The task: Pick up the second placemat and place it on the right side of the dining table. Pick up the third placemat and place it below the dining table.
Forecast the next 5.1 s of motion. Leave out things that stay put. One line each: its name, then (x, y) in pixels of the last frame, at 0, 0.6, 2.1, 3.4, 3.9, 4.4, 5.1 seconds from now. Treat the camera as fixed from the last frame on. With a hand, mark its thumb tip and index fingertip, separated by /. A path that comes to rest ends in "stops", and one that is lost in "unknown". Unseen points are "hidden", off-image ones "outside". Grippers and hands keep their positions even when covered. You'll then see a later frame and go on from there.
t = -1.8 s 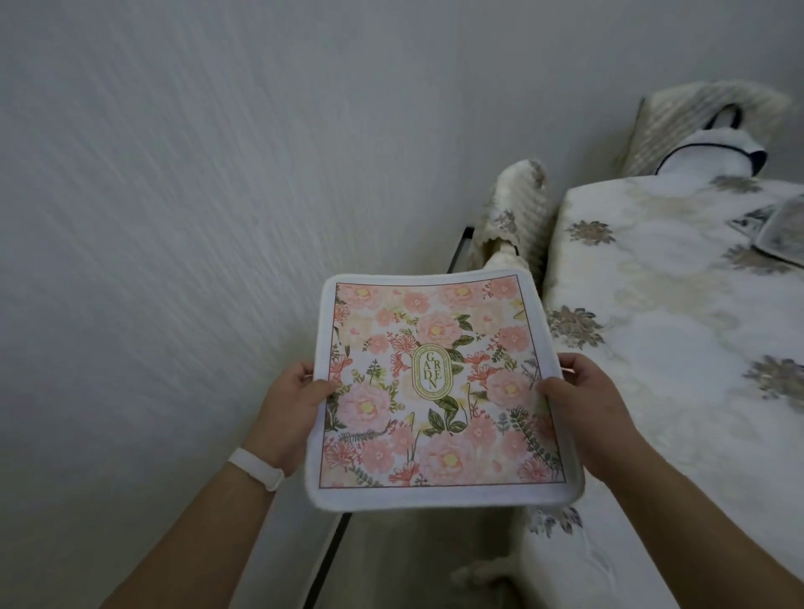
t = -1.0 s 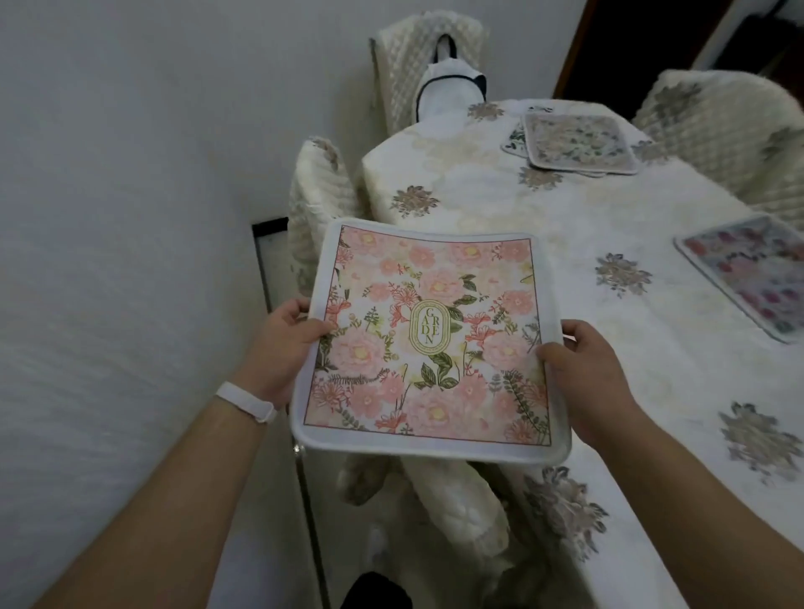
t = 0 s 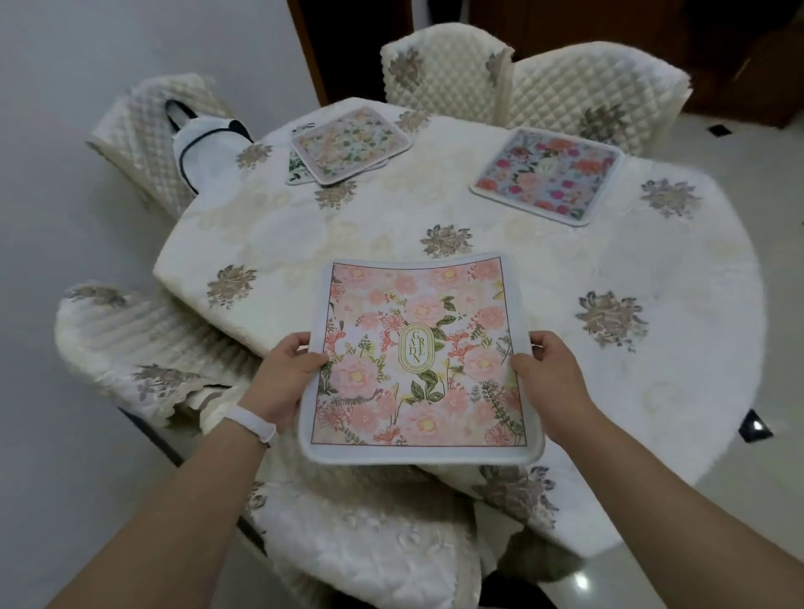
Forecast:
pink peony placemat with white border: (418, 349) (438, 355) (428, 353) (424, 349) (424, 349) (424, 349) hidden
left hand: (325, 356)/(326, 346) (369, 331)/(374, 323) (329, 391)/(350, 345) (381, 361)/(394, 346) (587, 425)/(587, 403) outside outside
right hand: (516, 354)/(513, 339) (506, 388)/(510, 378) (432, 459)/(472, 415) (496, 441)/(511, 426) (720, 515)/(722, 485) outside outside

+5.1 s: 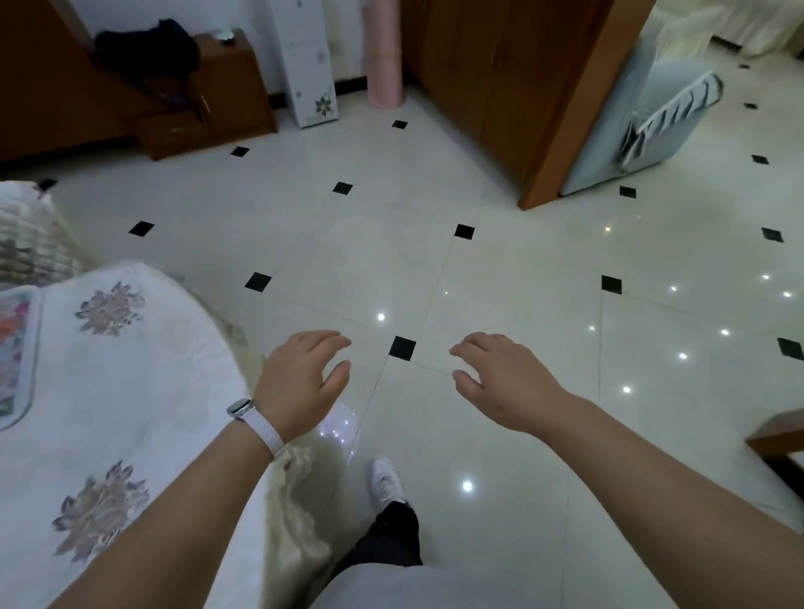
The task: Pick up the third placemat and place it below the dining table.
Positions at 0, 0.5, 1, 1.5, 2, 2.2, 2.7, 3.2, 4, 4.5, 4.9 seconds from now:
left hand: (342, 364)/(344, 349) (304, 214)/(308, 210) (232, 151)/(228, 153) (191, 93)/(180, 98) (113, 93)/(108, 102) (60, 83)/(58, 94) outside outside outside outside outside
right hand: (458, 368)/(452, 348) (371, 215)/(369, 207) (297, 134)/(291, 131) (259, 68)/(250, 70) (181, 56)/(175, 58) (123, 38)/(116, 40) (33, 30)/(24, 34) outside outside outside outside

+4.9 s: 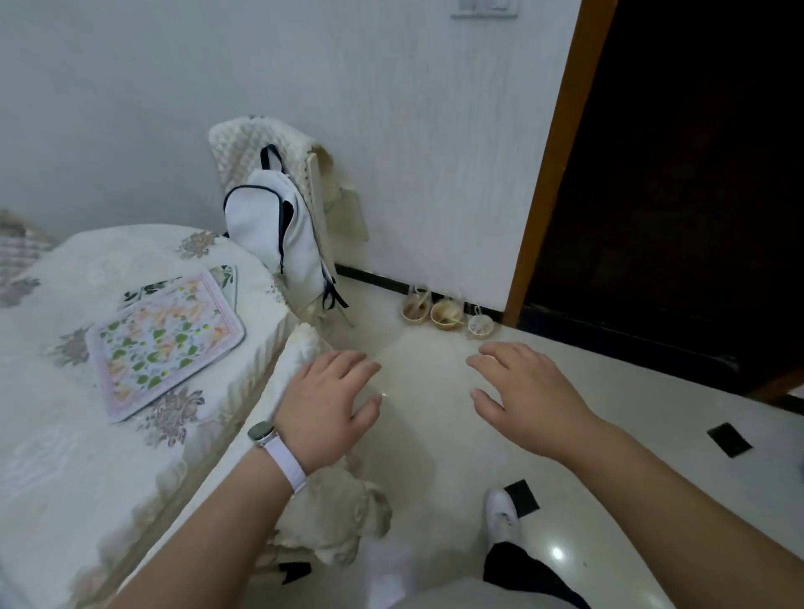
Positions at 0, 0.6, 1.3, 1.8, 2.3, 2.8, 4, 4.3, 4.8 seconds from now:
lily and green leaf placemat with lettered border: (165, 339) (165, 339) (165, 339) (165, 339) (167, 334) (175, 337) (158, 355) (138, 372) (118, 449)
left hand: (374, 399)/(370, 374) (351, 297)/(340, 280) (203, 268)/(196, 270) (158, 337)/(151, 346) (163, 347)/(158, 366) (173, 354)/(172, 378) (190, 354)/(175, 357) (177, 365)/(169, 372) (195, 453)/(179, 456)
right hand: (474, 390)/(468, 359) (438, 261)/(427, 255) (277, 209)/(275, 208) (190, 260)/(182, 265) (173, 272)/(163, 279) (166, 275)/(162, 281) (151, 291)/(143, 297) (130, 300)/(117, 305) (117, 341)/(101, 347)

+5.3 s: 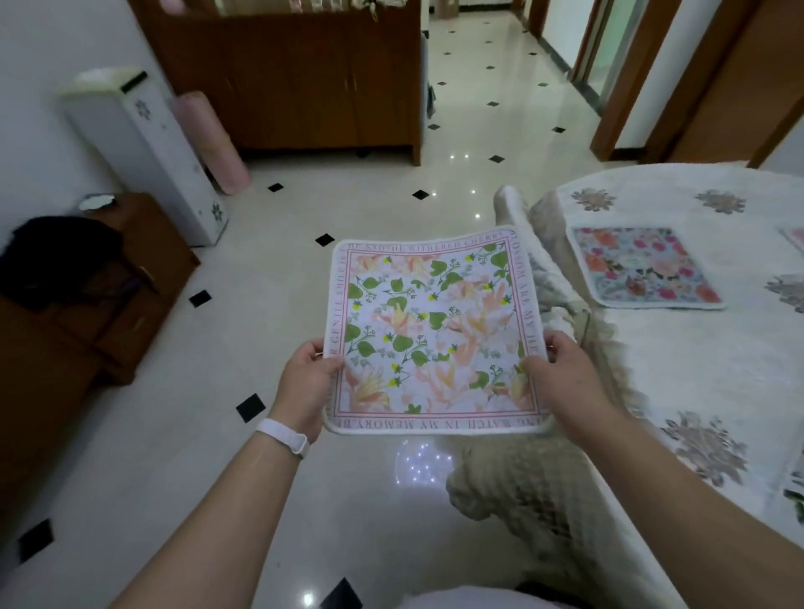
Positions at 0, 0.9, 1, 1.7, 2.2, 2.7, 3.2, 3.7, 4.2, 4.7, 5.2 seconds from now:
lily and green leaf placemat with lettered border: (433, 331) (362, 202) (363, 186) (385, 122) (405, 87) (436, 78) (485, 50) (534, 46) (593, 53) (682, 61) (760, 70)
left hand: (342, 369)/(344, 350) (306, 224)/(307, 218) (308, 206)/(309, 200) (343, 137)/(344, 132) (368, 95)/(370, 92) (403, 79)/(405, 76) (453, 52)/(456, 49) (510, 47)/(513, 44) (575, 49)/(579, 43) (660, 52)/(664, 51) (739, 63)/(745, 60)
right hand: (529, 359)/(524, 343) (420, 214)/(416, 206) (421, 196)/(417, 188) (426, 127)/(423, 121) (436, 95)/(436, 91) (461, 90)/(462, 86) (505, 62)/(507, 60) (545, 56)/(547, 52) (587, 70)/(595, 69) (679, 78)/(688, 77) (750, 88)/(759, 85)

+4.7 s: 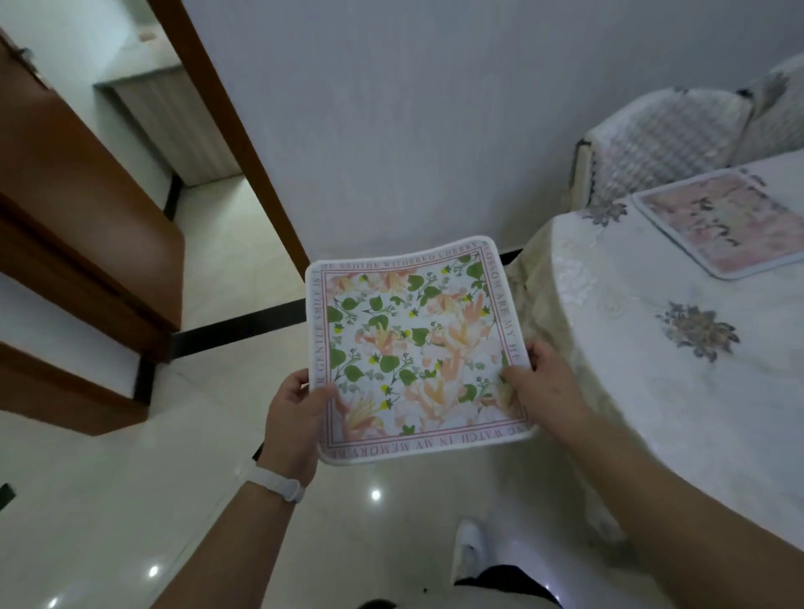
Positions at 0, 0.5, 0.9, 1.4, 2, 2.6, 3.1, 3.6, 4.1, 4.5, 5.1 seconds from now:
lily and green leaf placemat with lettered border: (416, 350) (458, 233) (443, 149) (488, 97) (583, 50) (660, 37) (728, 38) (795, 56) outside outside outside
left hand: (331, 389)/(328, 379) (390, 254)/(389, 245) (387, 169)/(387, 161) (435, 111)/(437, 102) (527, 59)/(530, 50) (607, 34)/(612, 26) (679, 27)/(686, 21) (748, 38)/(756, 30) outside outside outside
right hand: (507, 367)/(505, 349) (535, 260)/(534, 248) (499, 169)/(502, 161) (533, 119)/(538, 112) (618, 75)/(625, 68) (683, 61)/(693, 53) (732, 52)/(741, 42) (779, 70)/(790, 65) outside outside outside

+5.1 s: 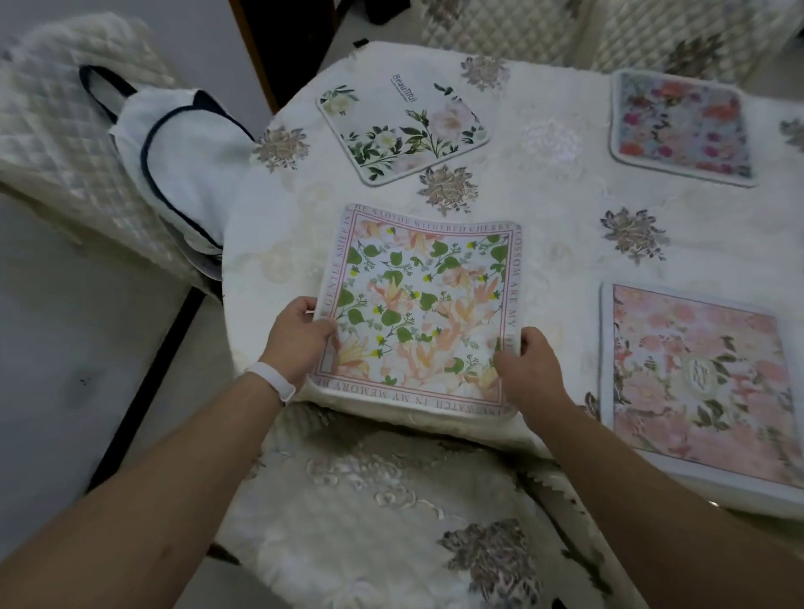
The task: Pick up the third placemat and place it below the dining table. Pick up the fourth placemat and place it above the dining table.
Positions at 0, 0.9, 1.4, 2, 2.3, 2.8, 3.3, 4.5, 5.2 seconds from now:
lily and green leaf placemat with lettered border: (420, 306) (422, 330) (422, 329) (418, 325) (419, 324) (418, 319) (418, 319) (418, 319) hidden
left hand: (329, 325)/(331, 316) (331, 343)/(327, 326) (329, 404)/(329, 351) (326, 392)/(328, 350) (327, 392)/(330, 344) (400, 354)/(405, 331) (533, 359)/(529, 328) outside outside
right hand: (498, 347)/(501, 339) (506, 397)/(518, 373) (479, 436)/(499, 387) (477, 431)/(492, 384) (478, 432)/(491, 391) (539, 390)/(546, 359) (683, 403)/(683, 364) outside outside

